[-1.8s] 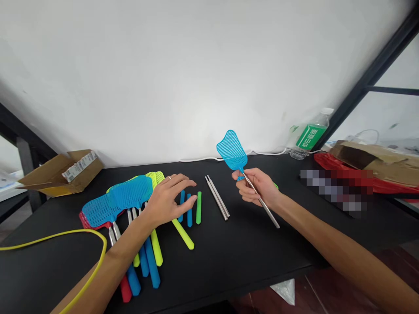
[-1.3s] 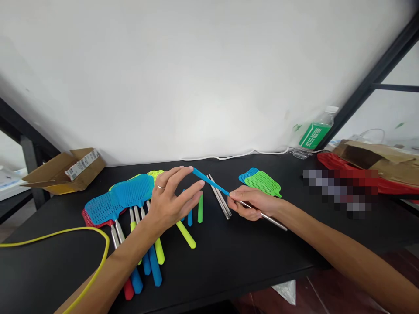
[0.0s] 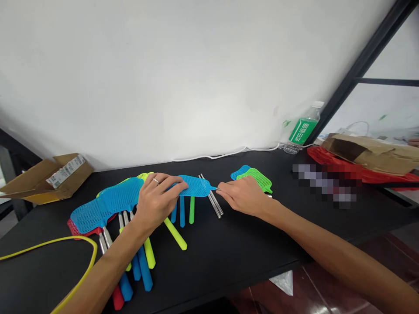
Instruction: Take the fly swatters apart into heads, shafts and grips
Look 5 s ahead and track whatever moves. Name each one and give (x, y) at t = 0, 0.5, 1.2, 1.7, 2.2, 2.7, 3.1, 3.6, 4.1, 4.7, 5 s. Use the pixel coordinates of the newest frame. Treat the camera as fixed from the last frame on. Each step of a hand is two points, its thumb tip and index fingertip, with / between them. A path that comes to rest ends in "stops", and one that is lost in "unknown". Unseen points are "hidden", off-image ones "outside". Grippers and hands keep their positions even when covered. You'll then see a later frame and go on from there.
blue swatter head: (194, 187) (190, 179) (201, 186) (249, 175) (248, 174) (246, 175) (246, 176) (242, 173) (246, 179) (251, 176) (251, 176)
metal shaft: (220, 189) (247, 185) (228, 182) (265, 157) (256, 168) (253, 169) (251, 171) (246, 171) (251, 169) (251, 176) (241, 177)
left hand: (177, 187)/(187, 188) (177, 184)/(181, 184) (186, 192)/(193, 184) (180, 189)/(190, 187) (181, 190)/(189, 189) (181, 190)/(189, 191) (181, 190)/(189, 191) (181, 190)/(188, 191) (181, 191)/(188, 192) (182, 191)/(189, 192) (185, 191)/(189, 188)
right hand: (218, 191)/(226, 196) (224, 183)/(223, 185) (225, 183)/(219, 181) (258, 155)/(253, 156) (244, 177)/(252, 170) (241, 175)/(246, 169) (240, 187)/(245, 169) (240, 176)/(241, 172) (245, 169)/(245, 173) (264, 152)/(247, 161) (235, 167)/(232, 172)

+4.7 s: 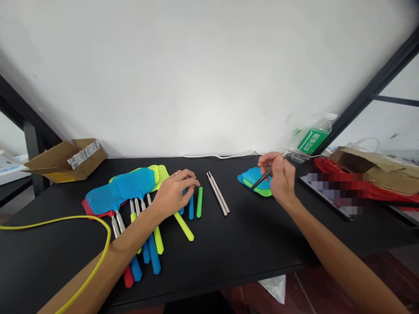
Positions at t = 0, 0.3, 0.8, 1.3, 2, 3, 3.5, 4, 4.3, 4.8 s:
metal shaft: (263, 177) (252, 177) (230, 180) (226, 186) (229, 186) (219, 193) stops
yellow swatter head: (159, 174) (159, 174) (159, 174) (159, 174) (159, 173) (160, 174) (162, 172) (170, 159) (168, 149) (185, 148)
metal shaft: hidden hidden hidden hidden (172, 207) (167, 204) (170, 198) (174, 188) (178, 180) (185, 187)
yellow grip: (183, 226) (183, 226) (183, 226) (183, 226) (183, 224) (180, 228) (178, 222) (178, 218) (188, 210) (182, 228)
left hand: (194, 184)/(199, 186) (196, 185)/(199, 183) (197, 187)/(199, 183) (195, 185)/(198, 182) (181, 179)/(184, 179) (167, 181)/(164, 177) (168, 184)/(168, 174) (175, 176)/(171, 164) (178, 168)/(171, 158) (188, 170)/(183, 162)
right hand: (279, 156)/(260, 163) (247, 167)/(242, 172) (232, 186)/(230, 177) (230, 188)/(226, 183) (230, 188)/(226, 184) (228, 192)/(223, 188) (228, 192)/(222, 188) (229, 192)/(223, 188) (230, 188)/(224, 186) (235, 180)/(225, 176)

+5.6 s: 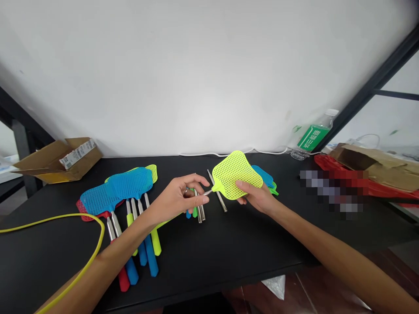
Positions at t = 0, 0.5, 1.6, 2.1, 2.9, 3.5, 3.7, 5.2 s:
yellow swatter head: (236, 175) (224, 168) (231, 177) (232, 179) (234, 177) (228, 172) (229, 177) (228, 183)
metal shaft: (193, 197) (184, 182) (189, 186) (191, 186) (193, 187) (190, 185) stops
yellow grip: (162, 222) (145, 191) (145, 194) (145, 199) (145, 200) (144, 198) (140, 198) (135, 193)
left hand: (211, 199)/(210, 190) (194, 181)/(196, 176) (197, 186)/(202, 180) (195, 186)/(201, 180) (196, 187)/(202, 183) (197, 187)/(199, 181) (200, 189)/(198, 185) (200, 189)/(197, 189)
right hand: (235, 183)/(232, 190) (241, 169)/(236, 173) (236, 180)/(230, 179) (241, 176)/(232, 174) (242, 174)/(238, 174) (238, 180)/(230, 170) (237, 183)/(228, 176) (235, 184)/(225, 181)

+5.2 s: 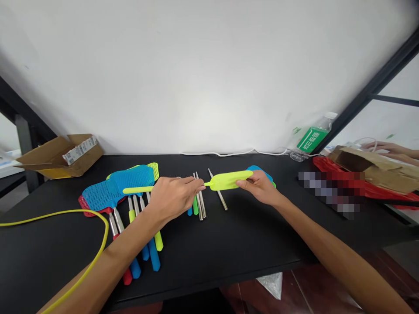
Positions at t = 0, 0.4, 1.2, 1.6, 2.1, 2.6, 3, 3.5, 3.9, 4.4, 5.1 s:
yellow swatter head: (230, 181) (275, 145) (261, 179) stops
metal shaft: (190, 185) (166, 168) (183, 178) (184, 181) (184, 181) (184, 187) (186, 187) (191, 179) (203, 196) (221, 197) (231, 182)
yellow grip: (138, 189) (115, 192) (132, 193) (132, 191) (136, 195) (139, 189) (137, 186) (153, 182) (160, 194) (178, 187) (203, 179)
left hand: (202, 186)/(199, 187) (179, 168)/(177, 169) (191, 177)/(189, 179) (196, 180)/(187, 185) (195, 181)/(196, 177) (202, 187)/(185, 194) (196, 184)/(190, 188) (198, 187)/(204, 175) (199, 192)/(220, 190) (209, 196)/(221, 191) (192, 179)/(194, 177)
right hand: (236, 183)/(226, 179) (278, 148)/(278, 140) (257, 164)/(259, 165) (257, 163)/(255, 164) (257, 162)/(254, 164) (255, 163)/(252, 164) (254, 163)/(251, 165) (248, 166)/(244, 167) (222, 200)/(218, 198) (225, 195)/(228, 206) (235, 178)/(236, 192)

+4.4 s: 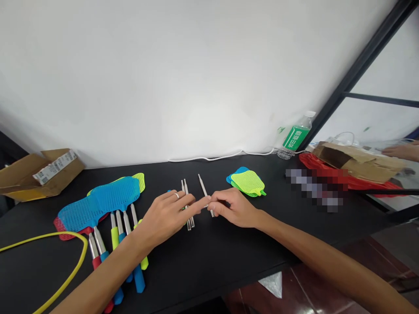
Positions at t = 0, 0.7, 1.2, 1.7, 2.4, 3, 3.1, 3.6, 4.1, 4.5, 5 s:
metal shaft: (207, 205) (216, 188) (222, 206) (214, 203) (211, 187) (222, 173) (222, 172) (229, 184) (221, 200) (217, 203) (210, 208)
yellow grip: (161, 199) (186, 188) (192, 197) (193, 199) (177, 183) (184, 193) (179, 191) (159, 188) (164, 201) (162, 204) (168, 211)
blue grip: (151, 221) (151, 221) (151, 221) (151, 221) (151, 221) (151, 221) (151, 221) (151, 221) (151, 221) (151, 221) (166, 211)
left hand: (194, 205)/(206, 199) (175, 190)/(177, 187) (184, 196)/(182, 191) (179, 193)/(172, 202) (161, 179)/(163, 186) (181, 197)/(184, 188) (177, 195)/(182, 186) (156, 190)/(161, 184) (164, 190)/(166, 185) (166, 189)/(167, 189) (172, 190)/(175, 188)
right hand: (210, 203)/(214, 213) (221, 183)/(223, 197) (217, 200)/(229, 216) (214, 205)/(226, 218) (221, 191)/(213, 184) (236, 167)/(230, 167) (237, 166)/(232, 164) (229, 170)/(226, 177) (218, 190)/(215, 183) (216, 205)/(208, 192) (213, 210)/(202, 202)

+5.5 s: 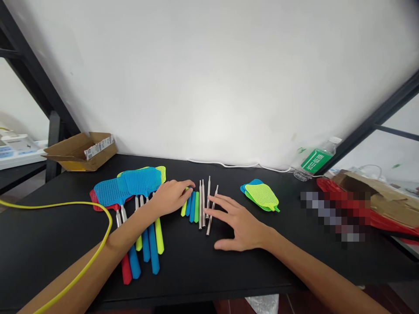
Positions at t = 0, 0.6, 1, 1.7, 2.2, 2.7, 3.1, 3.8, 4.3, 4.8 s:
metal shaft: (208, 197) (208, 199) (208, 199) (207, 205) (207, 205) (212, 205) (216, 205) (219, 205) (217, 203) (219, 201)
metal shaft: (200, 204) (200, 204) (200, 204) (200, 204) (200, 205) (206, 205) (209, 205) (212, 205) (211, 204) (214, 201)
metal shaft: (204, 203) (204, 203) (204, 203) (204, 203) (203, 204) (208, 204) (212, 204) (215, 204) (214, 203) (218, 200)
metal shaft: (212, 210) (215, 213) (216, 206) (210, 206) (210, 205) (215, 205) (219, 205) (221, 205) (220, 203) (222, 201)
yellow grip: (185, 207) (185, 207) (185, 207) (185, 207) (184, 208) (190, 210) (192, 208) (195, 209) (197, 209) hidden
blue grip: (189, 205) (189, 205) (189, 205) (189, 205) (188, 206) (194, 209) (196, 209) (199, 210) (201, 208) (204, 207)
blue grip: (192, 208) (192, 208) (192, 208) (192, 208) (191, 209) (197, 212) (199, 212) (201, 213) (204, 210) (211, 208)
green grip: (196, 207) (196, 207) (196, 207) (196, 207) (196, 207) (202, 210) (206, 210) (207, 211) (209, 210) (212, 207)
left hand: (194, 188)/(195, 188) (194, 188)/(195, 188) (194, 188)/(195, 188) (194, 188)/(195, 189) (195, 190)/(197, 187) (201, 200)/(202, 193) (204, 198)/(203, 190) (204, 232)/(213, 192) (209, 230)/(210, 193) (212, 228)/(211, 192)
right hand: (217, 245)/(206, 213) (214, 248)/(209, 223) (219, 232)/(206, 215) (216, 233)/(208, 222) (215, 234)/(203, 221) (217, 236)/(205, 223) (218, 234)/(207, 222) (218, 233)/(210, 220) (220, 227)/(211, 218) (217, 228)/(212, 217)

